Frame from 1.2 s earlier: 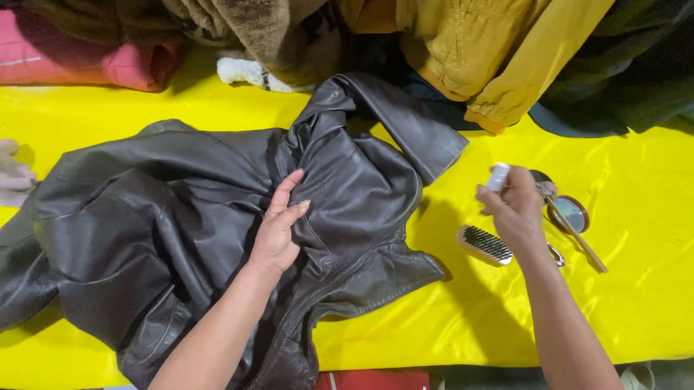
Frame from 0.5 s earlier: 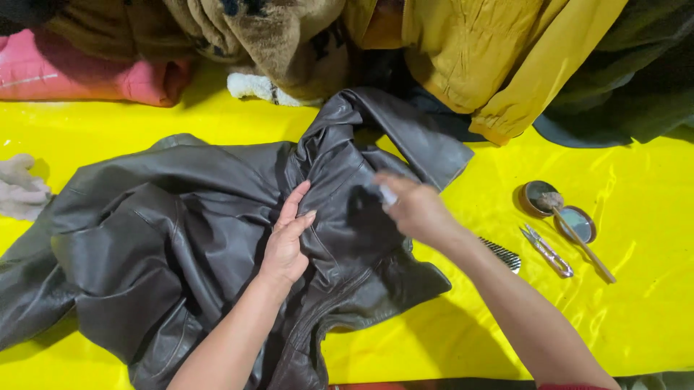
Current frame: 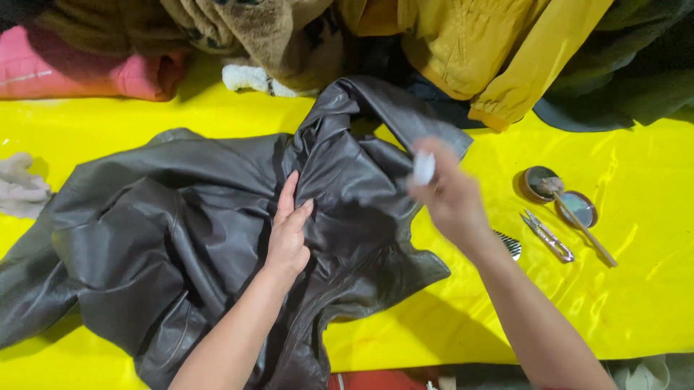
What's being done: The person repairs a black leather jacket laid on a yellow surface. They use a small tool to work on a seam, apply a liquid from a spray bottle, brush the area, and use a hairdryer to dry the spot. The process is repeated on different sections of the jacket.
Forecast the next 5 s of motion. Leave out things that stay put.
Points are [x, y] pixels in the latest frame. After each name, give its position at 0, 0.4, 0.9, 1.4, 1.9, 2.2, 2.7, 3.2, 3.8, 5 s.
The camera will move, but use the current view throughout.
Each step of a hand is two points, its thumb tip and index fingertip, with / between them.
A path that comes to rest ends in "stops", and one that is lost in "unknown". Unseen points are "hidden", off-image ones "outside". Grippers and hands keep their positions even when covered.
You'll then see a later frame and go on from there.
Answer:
black leather jacket: [244, 241] [244, 238] [249, 229] [265, 219] stops
small white-capped spray bottle: [423, 170] [391, 222] [471, 155] [528, 210] [468, 244] stops
wooden brush with black bristles: [506, 245] [506, 245] [506, 245] [506, 245] [499, 247] [511, 228] [424, 230] [401, 220] [375, 206] [506, 230]
left hand: [309, 204]/[293, 174] [309, 192]/[296, 176] [322, 197]/[279, 155] [370, 241]/[351, 180] [392, 296]/[394, 246] [381, 323]/[408, 265] [379, 331]/[393, 289] [375, 328]/[393, 287] [377, 333]/[396, 286] [371, 311]/[382, 294]
right hand: [409, 182]/[415, 141] [389, 231]/[367, 208] [460, 174]/[467, 138] [523, 215]/[529, 190] [498, 267]/[497, 244] [484, 251]/[498, 231] [428, 219]/[410, 215] [407, 235]/[393, 226] [378, 215]/[366, 210] [498, 238]/[496, 219]

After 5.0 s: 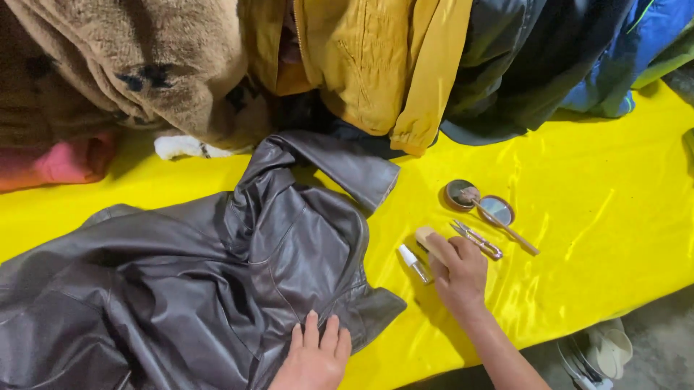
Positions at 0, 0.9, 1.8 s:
black leather jacket: [195, 290] [190, 292] [170, 309]
wooden brush with black bristles: [435, 247] [461, 249] [461, 249]
left hand: [336, 353]/[346, 333] [284, 307]/[266, 269] outside/[259, 364]
right hand: [438, 254]/[431, 238] [403, 271]/[407, 252] [373, 234]/[312, 215]

